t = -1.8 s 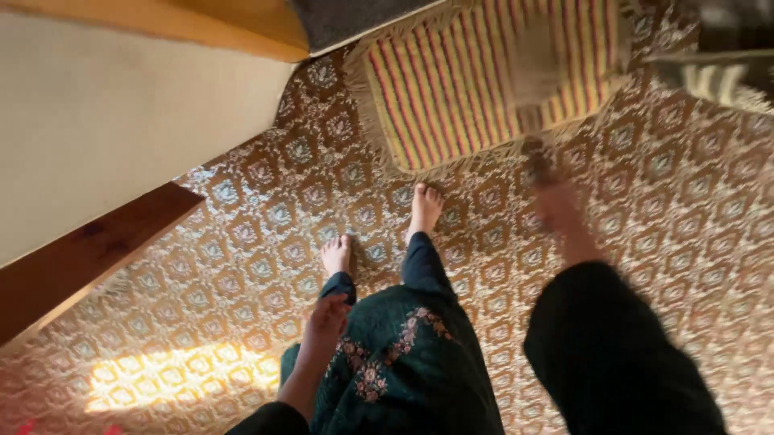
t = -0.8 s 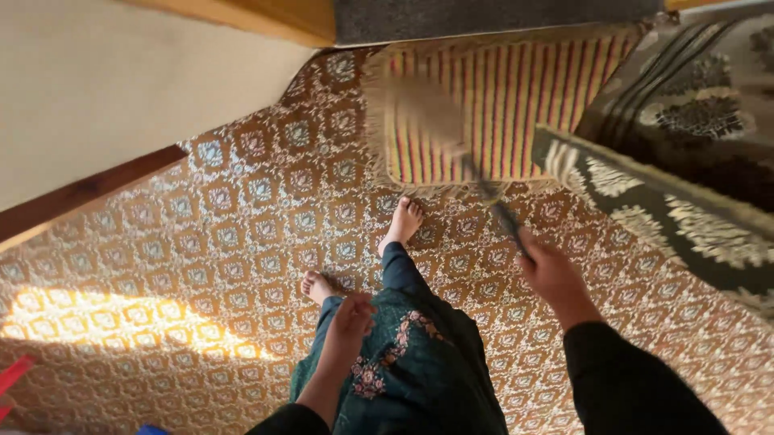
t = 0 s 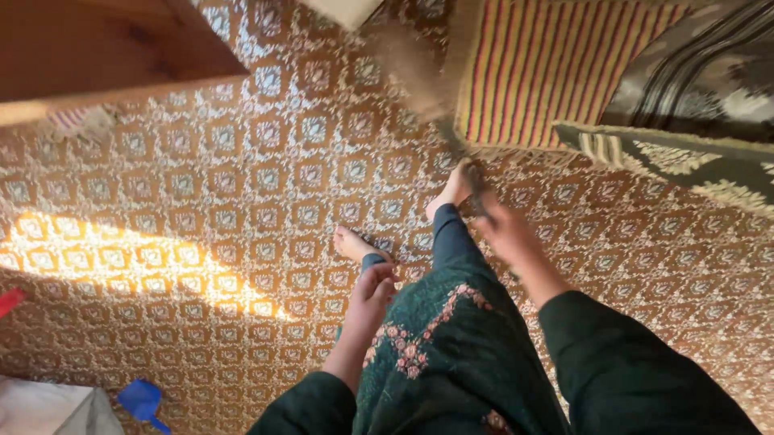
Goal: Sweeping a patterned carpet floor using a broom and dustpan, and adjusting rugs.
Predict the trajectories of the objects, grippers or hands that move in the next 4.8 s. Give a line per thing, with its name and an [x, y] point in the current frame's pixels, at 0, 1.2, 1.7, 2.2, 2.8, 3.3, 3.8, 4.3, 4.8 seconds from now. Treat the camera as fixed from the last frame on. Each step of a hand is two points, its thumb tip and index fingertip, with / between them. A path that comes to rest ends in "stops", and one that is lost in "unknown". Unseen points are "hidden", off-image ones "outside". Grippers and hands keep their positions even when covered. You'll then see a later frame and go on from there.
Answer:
hand broom with white bristles and dark handle: [450, 133] [259, 200] [271, 212] [403, 177] [276, 115] [143, 141] [268, 201] [274, 249] [184, 230]
left hand: [388, 280]/[392, 269] [43, 100]/[68, 107] [206, 253]/[211, 239] [270, 349]/[277, 337] [298, 324]/[304, 310] [302, 296]/[306, 282] [311, 291]/[315, 277] [297, 286]/[300, 272] [248, 320]/[252, 305]
right hand: [478, 218]/[483, 210] [304, 263]/[305, 252] [286, 253]/[287, 254] [395, 197]/[399, 202] [288, 171]/[295, 169] [231, 218]/[235, 194] [310, 172]/[307, 167] [317, 225]/[303, 213] [240, 250]/[239, 232]

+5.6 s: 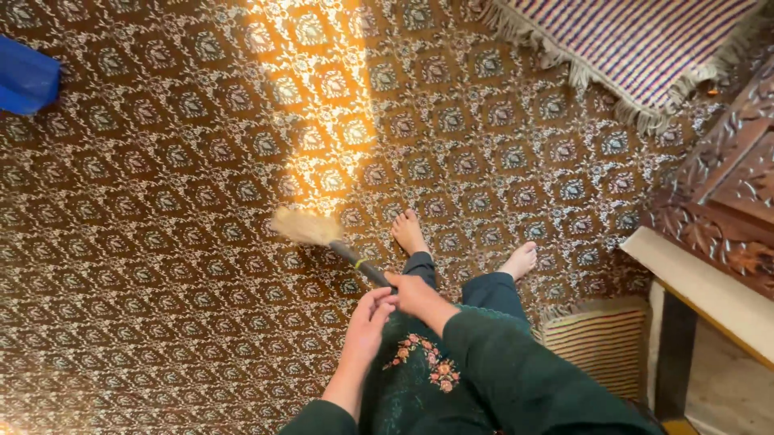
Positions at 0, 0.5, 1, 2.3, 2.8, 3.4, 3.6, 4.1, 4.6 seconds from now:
hand broom with white bristles and dark handle: [339, 248] [402, 115] [451, 81] outside outside outside outside [614, 80] [616, 85]
purple, pink and yellow striped fringed rug: [629, 39] [629, 39] [629, 39] [629, 39] [629, 39] [629, 39] [629, 39] [629, 39] [562, 15]
left hand: [387, 305]/[390, 291] [369, 290]/[372, 278] [369, 222]/[372, 215] outside outside outside outside outside outside
right hand: [393, 290]/[391, 270] [429, 205]/[429, 214] [478, 150]/[480, 144] outside outside outside outside [596, 124]/[576, 116] [598, 125]/[587, 115]

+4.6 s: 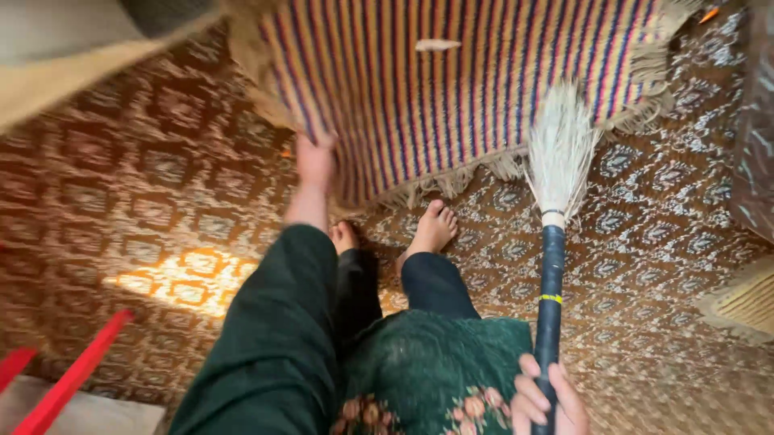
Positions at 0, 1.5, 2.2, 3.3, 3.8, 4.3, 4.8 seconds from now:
hand broom with white bristles and dark handle: [553, 248] [553, 385] [504, 363] [500, 358] [445, 402] outside [605, 391]
left hand: [333, 138]/[313, 126] outside unknown
right hand: [558, 373]/[539, 356] outside outside outside/[545, 408] outside outside outside

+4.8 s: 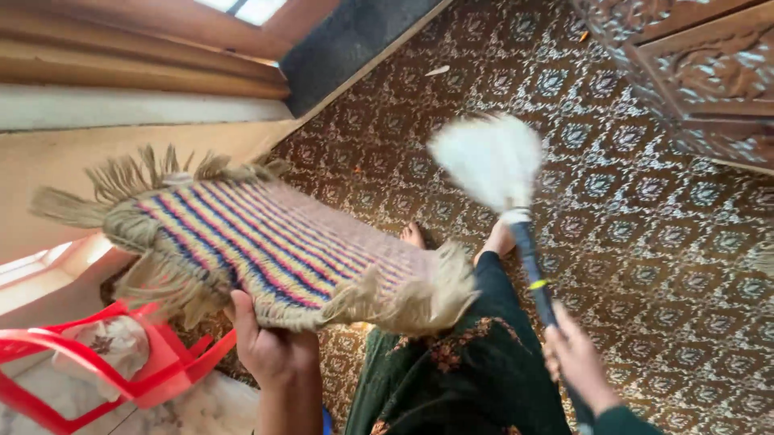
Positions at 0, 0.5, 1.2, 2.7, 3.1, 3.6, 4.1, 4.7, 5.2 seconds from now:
hand broom with white bristles and dark handle: [520, 230] [490, 239] [586, 210] [557, 221] [503, 231] [404, 284] [403, 306] [437, 228] [474, 262]
purple, pink and yellow striped fringed rug: [284, 248] [292, 255] [408, 231] [439, 372] [365, 386] [364, 347] [283, 366] [285, 349] [285, 349]
left hand: [233, 296]/[229, 263] [249, 310]/[263, 277] [338, 277]/[349, 259] outside outside outside/[357, 423] [278, 404]/[279, 393] [375, 400]/[376, 389] [385, 385]/[387, 373]
right hand: [547, 333]/[553, 303] [511, 319]/[516, 292] [586, 282]/[590, 264] [582, 287]/[583, 266] [525, 292]/[527, 277] [438, 338]/[440, 318] [433, 369]/[428, 336] [476, 288]/[478, 264] [525, 306]/[520, 287]

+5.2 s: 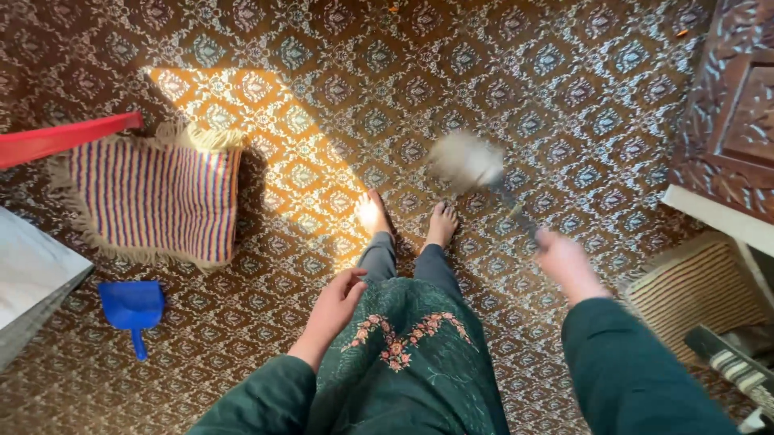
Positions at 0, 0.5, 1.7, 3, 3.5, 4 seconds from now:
hand broom with white bristles and dark handle: [498, 190] [353, 234] [376, 66] outside outside [316, 1]
left hand: [363, 286]/[362, 273] [347, 286]/[350, 276] [288, 230]/[294, 221] [191, 29]/[201, 29] outside outside
right hand: [538, 252]/[538, 233] [402, 293]/[400, 265] [393, 169]/[392, 183] [431, 24]/[423, 22] [360, 69]/[352, 59] [327, 104]/[335, 93]

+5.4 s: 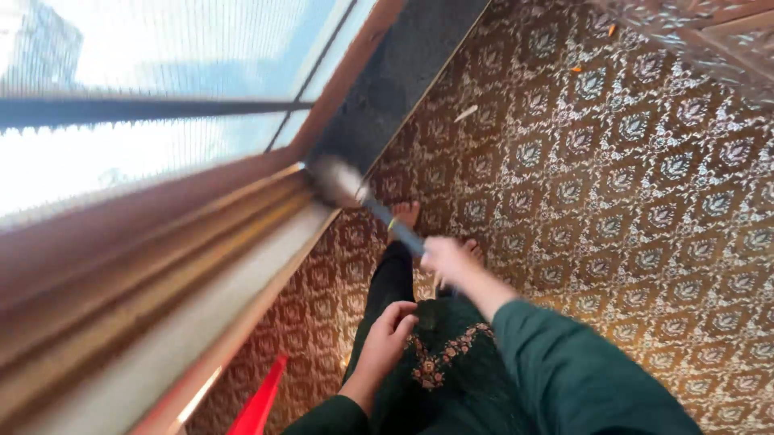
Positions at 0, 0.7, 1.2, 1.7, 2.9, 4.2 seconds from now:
hand broom with white bristles and dark handle: [375, 208] [548, 128] [513, 323] [533, 273] [595, 194] [675, 208]
left hand: [413, 316]/[416, 307] [379, 270]/[384, 263] [380, 274]/[387, 269] [386, 268]/[393, 262] [503, 301]/[503, 295] outside
right hand: [429, 259]/[428, 255] [529, 227]/[508, 220] [483, 336]/[479, 341] [470, 328]/[476, 324] [554, 281]/[559, 268] [626, 262]/[625, 262]

